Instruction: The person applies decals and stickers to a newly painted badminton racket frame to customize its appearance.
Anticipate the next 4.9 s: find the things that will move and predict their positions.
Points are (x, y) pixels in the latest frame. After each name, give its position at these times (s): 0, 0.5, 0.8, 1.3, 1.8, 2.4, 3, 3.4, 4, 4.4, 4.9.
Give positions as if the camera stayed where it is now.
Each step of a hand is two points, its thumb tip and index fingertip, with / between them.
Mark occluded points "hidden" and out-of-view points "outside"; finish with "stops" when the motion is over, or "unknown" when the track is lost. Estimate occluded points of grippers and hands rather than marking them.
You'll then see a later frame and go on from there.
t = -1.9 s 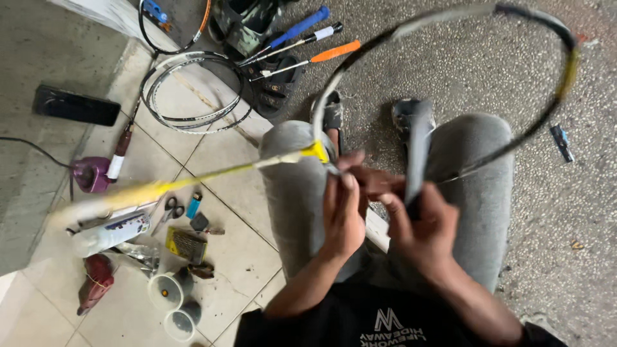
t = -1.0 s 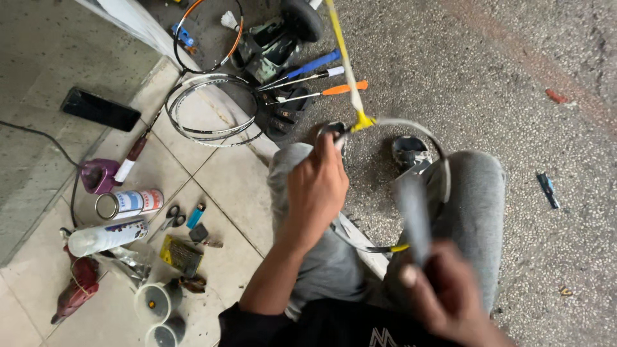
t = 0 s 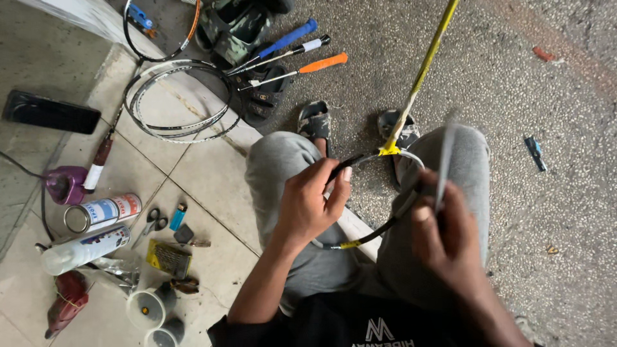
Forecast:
yellow and black unstrung badminton racket: (389, 148) (409, 148) (404, 150) (419, 163) (412, 174) (417, 184) (419, 180) (423, 191) (431, 206) (432, 212) (430, 213)
flat metal file with black handle: (443, 175) (403, 184) (393, 197) (379, 135) (391, 200) (404, 220) (447, 222) (439, 249) (420, 254) (412, 206) (404, 228)
left hand: (347, 170)/(344, 176) (356, 170)/(344, 175) (356, 173)/(339, 182) (366, 185)/(354, 187) (369, 198)/(345, 205) (374, 212)/(350, 215) (371, 205)/(346, 209) (385, 215)/(359, 214) (394, 233)/(368, 238) (397, 239)/(374, 241) (396, 238)/(380, 240)
right hand: (431, 205)/(433, 172) (414, 224)/(422, 194) (406, 244)/(407, 217) (400, 202)/(394, 153) (406, 262)/(401, 220) (421, 282)/(419, 240) (445, 276)/(456, 251) (457, 305)/(463, 262) (442, 306)/(437, 275) (431, 263)/(428, 225) (434, 280)/(420, 247)

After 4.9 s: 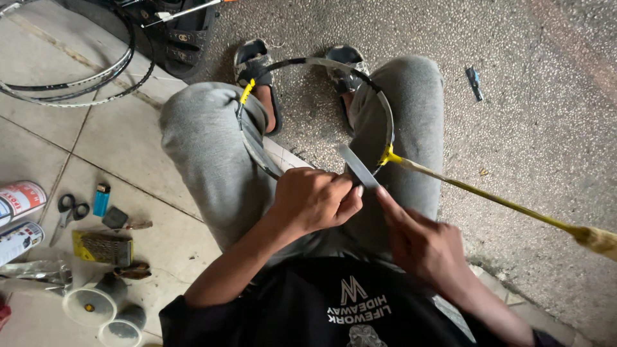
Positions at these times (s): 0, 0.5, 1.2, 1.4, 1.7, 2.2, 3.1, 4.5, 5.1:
yellow and black unstrung badminton racket: (389, 156) (391, 158) (394, 158) (397, 157) (394, 150) (398, 142) (382, 130) (426, 139) (425, 79)
flat metal file with black handle: (363, 174) (382, 193) (373, 182) (360, 140) (394, 194) (390, 153) (361, 159) (529, 80) (457, 46)
left hand: (357, 187)/(340, 191) (359, 189)/(340, 194) (360, 189)/(339, 194) (363, 190)/(341, 192) (355, 183)/(331, 191) (347, 173)/(326, 188) (342, 163)/(316, 180) (391, 199)/(349, 196) (190, 70)/outside
right hand: (395, 222)/(381, 193) (408, 239)/(396, 212) (397, 227)/(388, 204) (384, 196)/(376, 164) (411, 239)/(412, 215) (406, 216)/(408, 185) (381, 216)/(375, 183) (444, 144)/(430, 147) (419, 85)/(410, 86)

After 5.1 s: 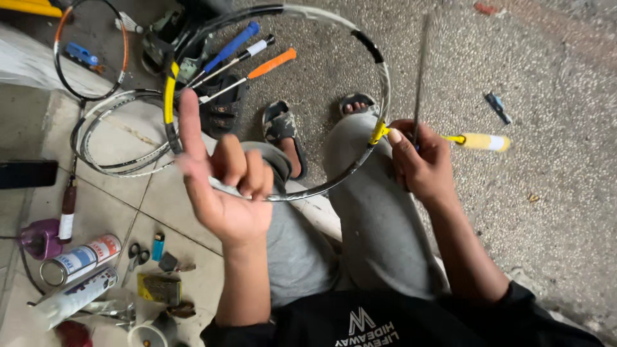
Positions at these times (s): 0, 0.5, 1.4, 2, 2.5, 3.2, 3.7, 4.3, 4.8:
yellow and black unstrung badminton racket: (381, 132) (371, 133) (375, 130) (379, 140) (378, 134) (370, 136) (368, 139) (368, 140) (364, 144)
flat metal file with black handle: (419, 96) (396, 184) (413, 173) (359, 167) (362, 166) (363, 168) (367, 181) (366, 163) (376, 181)
left hand: (182, 162)/(186, 98) (176, 153)/(171, 111) (187, 164)/(171, 121) (200, 196)/(181, 148) (210, 201)/(193, 158) (191, 171)/(174, 130) (187, 165)/(176, 122) (258, 211)/(244, 237) (291, 252)/(297, 241)
right hand: (392, 133)/(388, 133) (427, 224)/(412, 198) (448, 215)/(436, 182) (405, 209)/(380, 178) (406, 208)/(385, 180) (406, 206)/(387, 180) (411, 221)/(388, 193) (404, 205)/(385, 177) (415, 233)/(396, 199)

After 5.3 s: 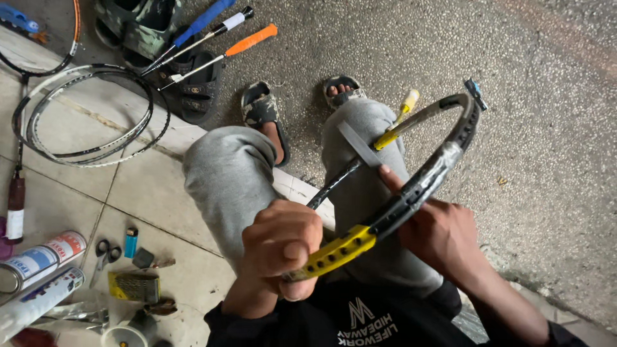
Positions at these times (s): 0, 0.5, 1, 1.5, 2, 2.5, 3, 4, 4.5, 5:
yellow and black unstrung badminton racket: (388, 139) (379, 139) (378, 134) (378, 134) (380, 133) (369, 134) (362, 134) (363, 136) (369, 151) (371, 145)
flat metal file with black handle: (365, 152) (371, 179) (356, 150) (366, 171) (358, 150) (359, 160) (360, 159) (366, 175) (443, 96) (473, 86)
left hand: (303, 272)/(308, 252) (264, 254)/(258, 240) (176, 136)/(175, 85) (175, 106)/(184, 68) (186, 94)/(199, 67) (164, 117)/(169, 72) (175, 142)/(176, 87) (175, 152)/(182, 94) outside outside
right hand: (407, 213)/(388, 173) (403, 223)/(388, 194) (398, 196)/(378, 166) (406, 213)/(387, 185) (395, 192)/(381, 164) (401, 206)/(379, 176) (396, 203)/(381, 174) (406, 212)/(389, 185) (411, 149)/(418, 154) (421, 150)/(441, 157)

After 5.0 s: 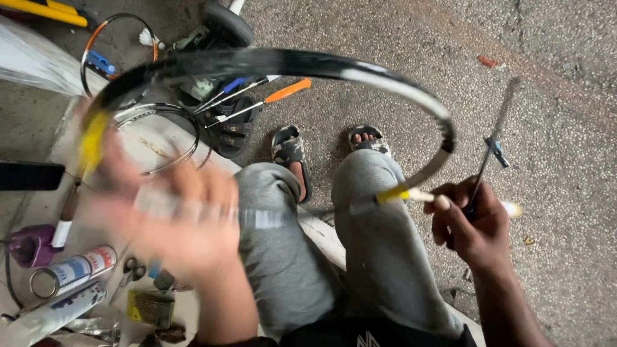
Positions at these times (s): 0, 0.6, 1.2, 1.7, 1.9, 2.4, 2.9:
yellow and black unstrung badminton racket: (395, 194) (318, 107) (418, 200) (413, 201) (411, 201) (409, 199) (404, 195)
flat metal file with black handle: (490, 149) (490, 83) (458, 227) (451, 218) (434, 224) (423, 196) (424, 215)
left hand: (90, 223)/(111, 135) (318, 122)/(313, 92) (418, 208)/(420, 196) (412, 209)/(415, 198) (410, 209)/(412, 199) (413, 204)/(413, 197) (401, 202)/(404, 193)
right hand: (441, 202)/(460, 210) (429, 138)/(433, 154) (471, 284)/(486, 238) (468, 279)/(465, 244) (452, 281)/(448, 252) (440, 257)/(449, 262) (440, 267)/(434, 232)

